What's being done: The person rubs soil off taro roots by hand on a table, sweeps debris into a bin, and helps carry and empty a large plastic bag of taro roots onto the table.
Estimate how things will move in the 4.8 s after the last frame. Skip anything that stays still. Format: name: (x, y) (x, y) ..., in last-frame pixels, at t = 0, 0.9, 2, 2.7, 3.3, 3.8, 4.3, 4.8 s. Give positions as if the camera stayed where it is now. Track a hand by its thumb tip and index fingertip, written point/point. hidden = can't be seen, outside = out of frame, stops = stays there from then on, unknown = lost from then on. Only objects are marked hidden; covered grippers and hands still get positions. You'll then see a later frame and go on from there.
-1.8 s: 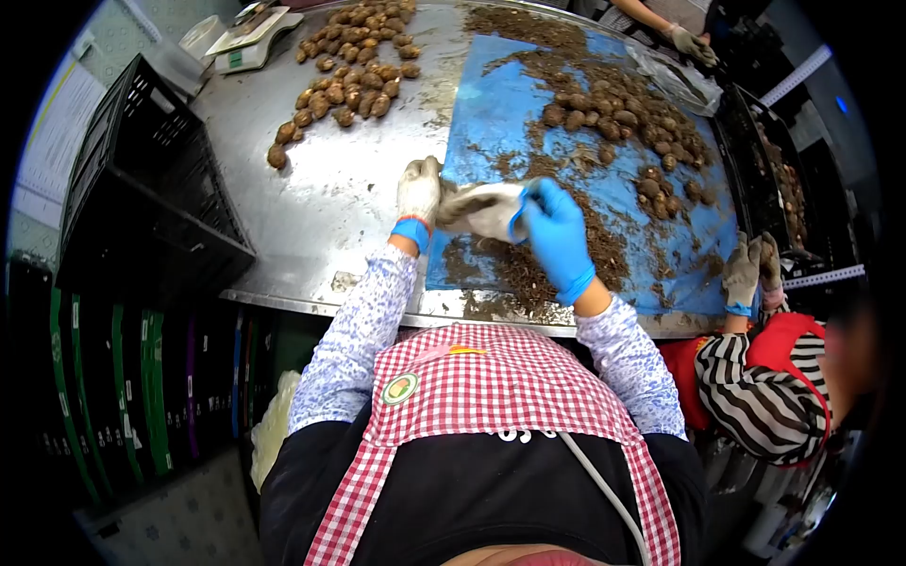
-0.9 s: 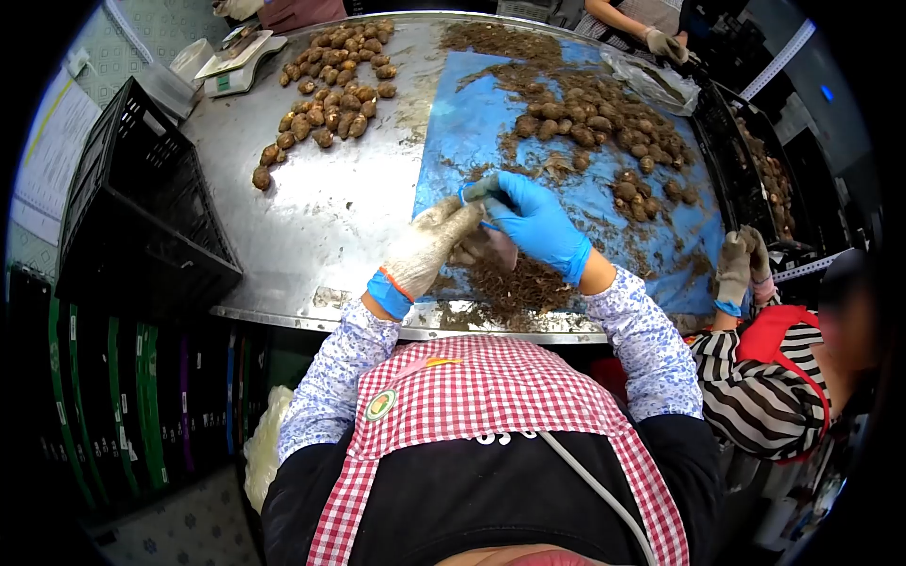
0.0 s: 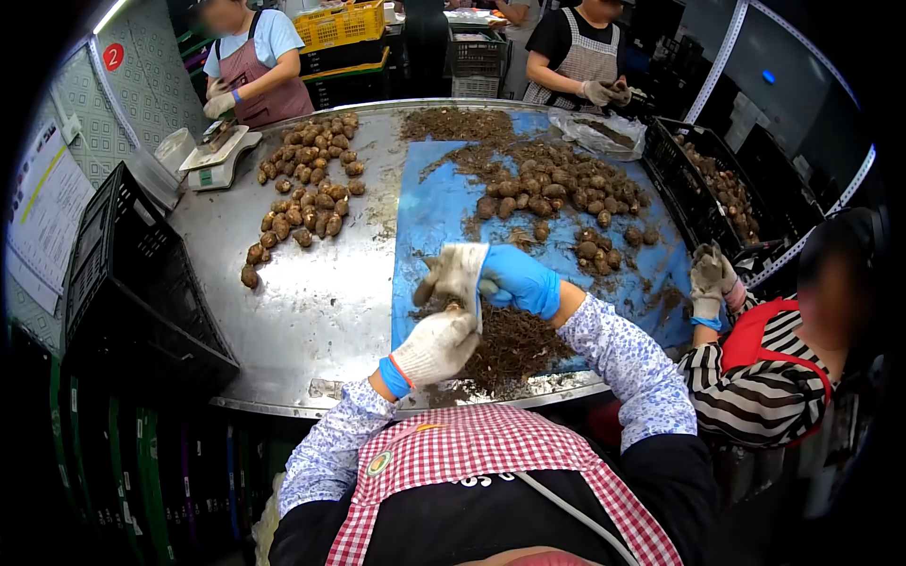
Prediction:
large yellowish plastic-wrapped bundle: (266, 526) (266, 526) (266, 526) (266, 526) (266, 526) (266, 526) (266, 526) outside
white plastic crate with cardboard cover: hidden (378, 559) (378, 559) (378, 559) (378, 559) (378, 559) (385, 559) outside
left hand: (474, 340)/(474, 331) (462, 335)/(457, 325) (433, 342)/(434, 327) (384, 435)/(388, 419) (363, 529)/(368, 523) (392, 563)/(396, 559) (383, 565)/(374, 553) outside/(375, 560)
right hand: (464, 263)/(453, 276) (391, 285)/(379, 291) (359, 238)/(311, 258) (276, 394)/(261, 404) (310, 473)/(313, 480) (357, 493)/(354, 490) (357, 493)/(359, 486) (397, 517)/(398, 512)

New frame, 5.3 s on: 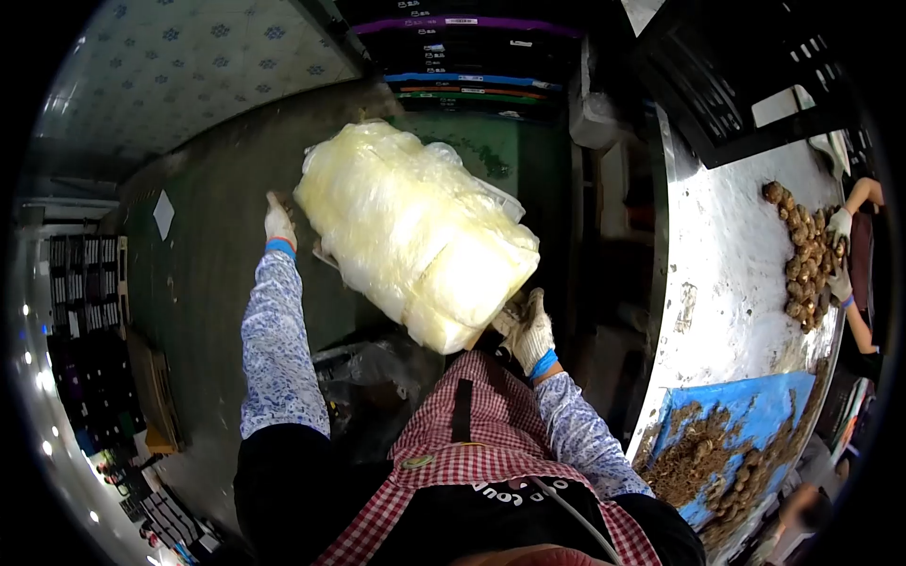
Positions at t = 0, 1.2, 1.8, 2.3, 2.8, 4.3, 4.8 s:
large yellowish plastic-wrapped bundle: (418, 233) (564, 164) (631, 97) (604, 52) (604, 52) (604, 52) hidden
white plastic crate with cardboard cover: (326, 252) (462, 256) (462, 256) (462, 256) (427, 235) (516, 148) (524, 142)
left hand: (269, 191)/(284, 195) (514, 64)/(521, 73) (585, 58)/(590, 61) (404, 82)/(410, 89) (304, 239)/(317, 238) (445, 90)/(443, 84) (408, 167)/(407, 175)
right hand: (540, 290)/(513, 289) (603, 275)/(595, 264) (638, 123)/(637, 122) (628, 82)/(625, 81) (508, 276)/(492, 276) (516, 255)/(515, 250) (541, 295)/(546, 291)

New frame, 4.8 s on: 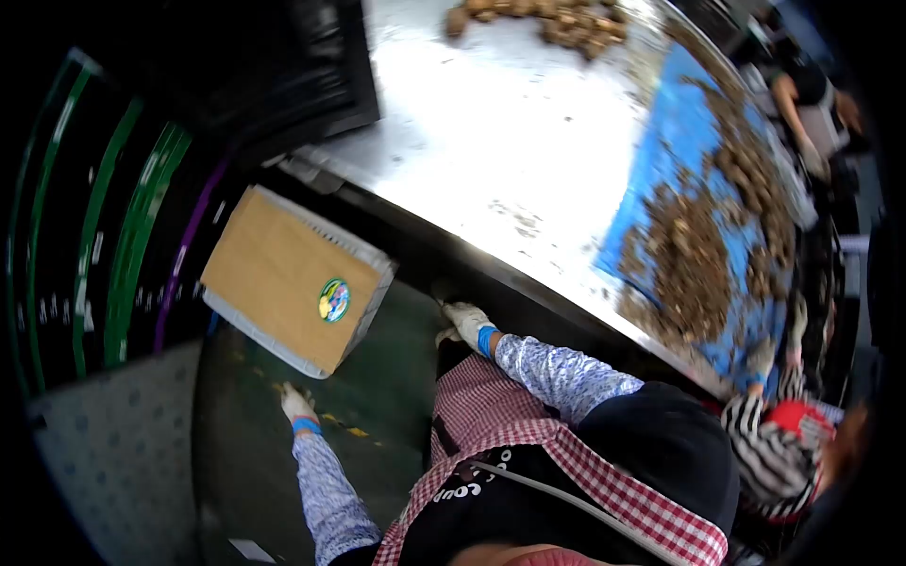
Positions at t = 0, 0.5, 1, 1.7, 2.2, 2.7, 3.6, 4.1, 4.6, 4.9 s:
small brown taro root: hidden (709, 253) (700, 239) (744, 263) (770, 287) (782, 275) hidden hidden hidden hidden
taro root with orange tip: hidden hidden hidden hidden hidden hidden (765, 192) (767, 208) (755, 212) (748, 214)
left hand: (286, 380)/(294, 379) (500, 327)/(501, 312) (639, 296)/(634, 283) (746, 270)/(735, 256) (764, 295)/(760, 270) (737, 217)/(730, 214) (699, 203)/(694, 207) (773, 188)/(758, 196) (771, 214)/(780, 202) (756, 185)/(757, 207)
right hand: (446, 325)/(446, 315) (651, 320)/(652, 315) (704, 246)/(701, 247) (763, 289)/(759, 269) (784, 295)/(770, 274) (793, 281)/(779, 271) (764, 194)/(772, 195) (767, 219)/(772, 202) (762, 216)/(749, 213) (752, 225)/(750, 216)

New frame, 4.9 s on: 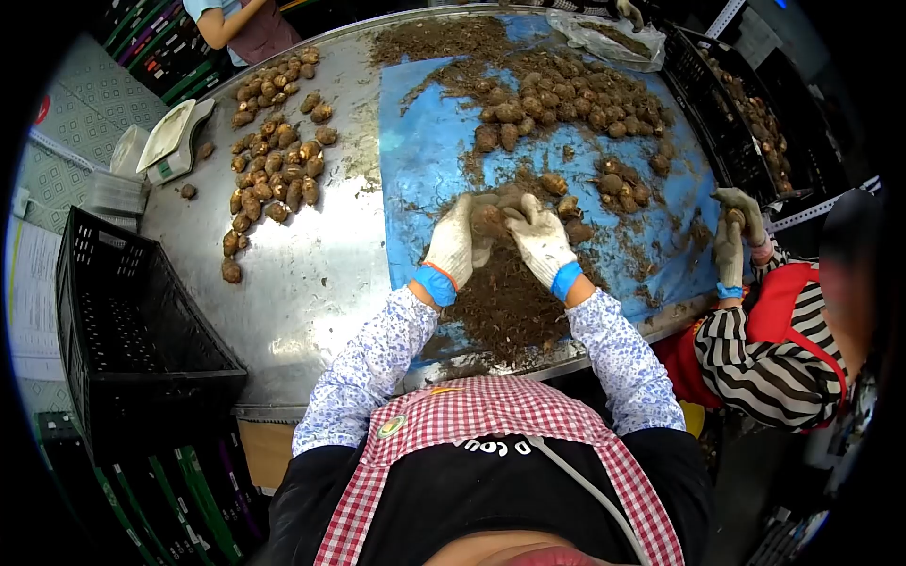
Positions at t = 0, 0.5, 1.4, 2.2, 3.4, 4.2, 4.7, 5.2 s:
taro root with orange tip: (488, 219) (489, 231) (460, 238) (459, 243) (385, 295) (448, 277) (437, 266) (439, 271)
left hand: (464, 193)/(492, 201) (463, 211)/(480, 214) (437, 236)/(461, 230) (437, 255)/(457, 232) (368, 300)/(389, 289) (415, 278)/(451, 275) (412, 269)/(441, 262) (415, 274)/(448, 275)
right hand: (508, 219)/(503, 207) (485, 270)/(490, 268) (500, 246)/(514, 250) (497, 260)/(501, 242) (451, 257)/(449, 234) (465, 293)/(485, 270) (493, 286)/(502, 279) (501, 280)/(514, 278)

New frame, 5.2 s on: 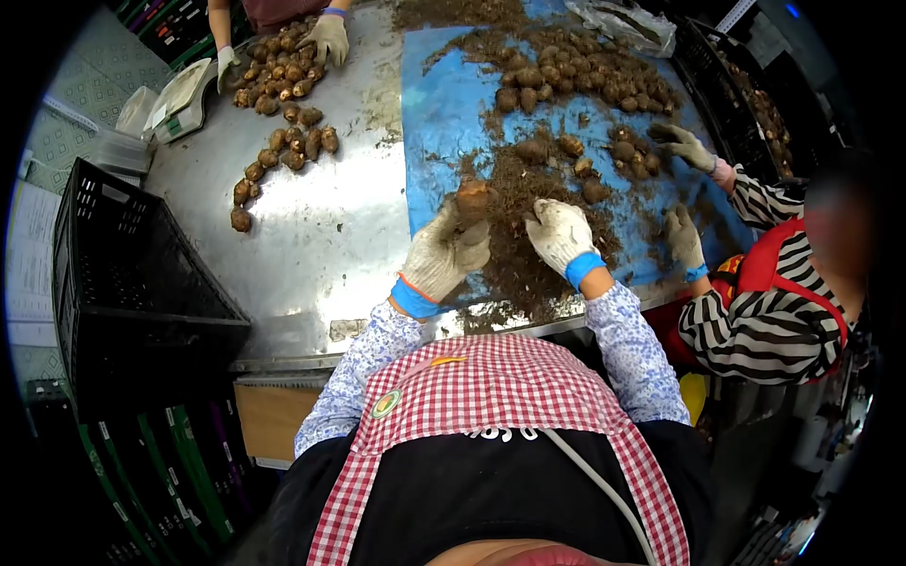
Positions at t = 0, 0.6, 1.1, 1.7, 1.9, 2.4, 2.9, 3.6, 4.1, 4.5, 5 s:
taro root with orange tip: (473, 198) (476, 211) (484, 221) (481, 217) (466, 214) (475, 208) (487, 217) (470, 210) stops
left hand: (449, 199)/(481, 202) (449, 200)/(479, 208) (488, 212)/(493, 214) (471, 211)/(482, 198) (454, 215)/(470, 190) (477, 219)/(469, 178) (488, 222)/(479, 179) (466, 210)/(465, 180) (476, 222)/(468, 176) stops
right hand: (527, 220)/(538, 220) (506, 224)/(514, 223) (495, 248)/(513, 243) (502, 238)/(514, 230) (515, 218)/(518, 202) (487, 208)/(491, 185) (498, 210)/(491, 187) (497, 207)/(499, 200) (488, 213)/(484, 193) (507, 211)/(508, 208) (484, 206)/(487, 198)

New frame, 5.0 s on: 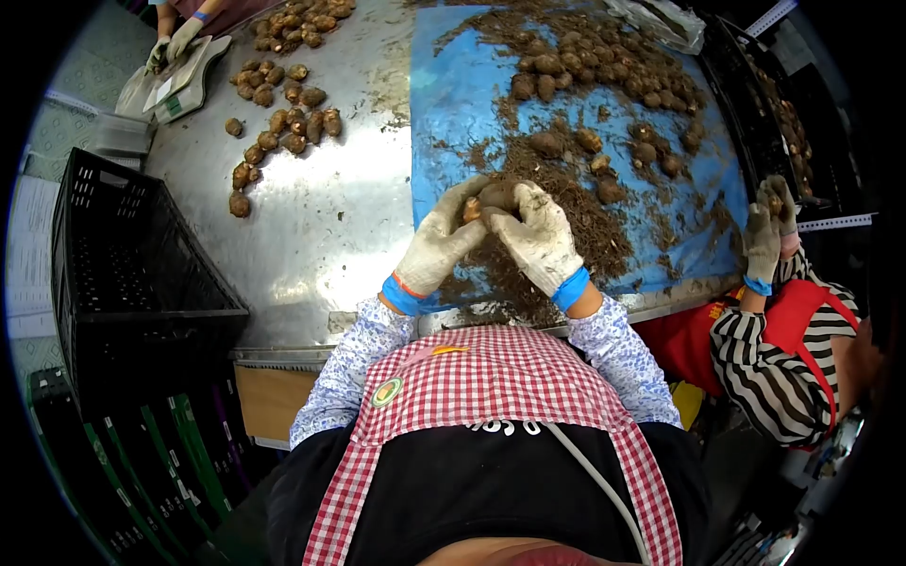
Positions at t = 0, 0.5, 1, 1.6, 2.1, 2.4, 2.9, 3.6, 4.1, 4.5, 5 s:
taro root with orange tip: (478, 212) (473, 213) (457, 203) (393, 175) (338, 172) (311, 172) stops
soil-covered oval taro root: (546, 144) (546, 144) (546, 144) (546, 144) (545, 138) (495, 172) (489, 181) (477, 198) (512, 211) (509, 193) (521, 215)
left hand: (483, 224)/(482, 181) (470, 222)/(468, 181) (438, 198)/(449, 181) (395, 164)/(397, 157) (359, 146)/(353, 127) (451, 165)/(458, 163) (443, 190)/(436, 193) (447, 185)/(461, 179) (503, 214)/(518, 213) (512, 194)/(515, 184) (518, 206)/(523, 187)
right hand: (492, 215)/(496, 204) (515, 210)/(524, 201) (510, 224)/(517, 217) (539, 209)/(541, 209) (542, 149)/(552, 127) (506, 163)/(497, 149) (486, 183)/(488, 152) (507, 205)/(515, 189) (523, 217)/(537, 218) (533, 225)/(537, 220) (521, 235)/(532, 243)

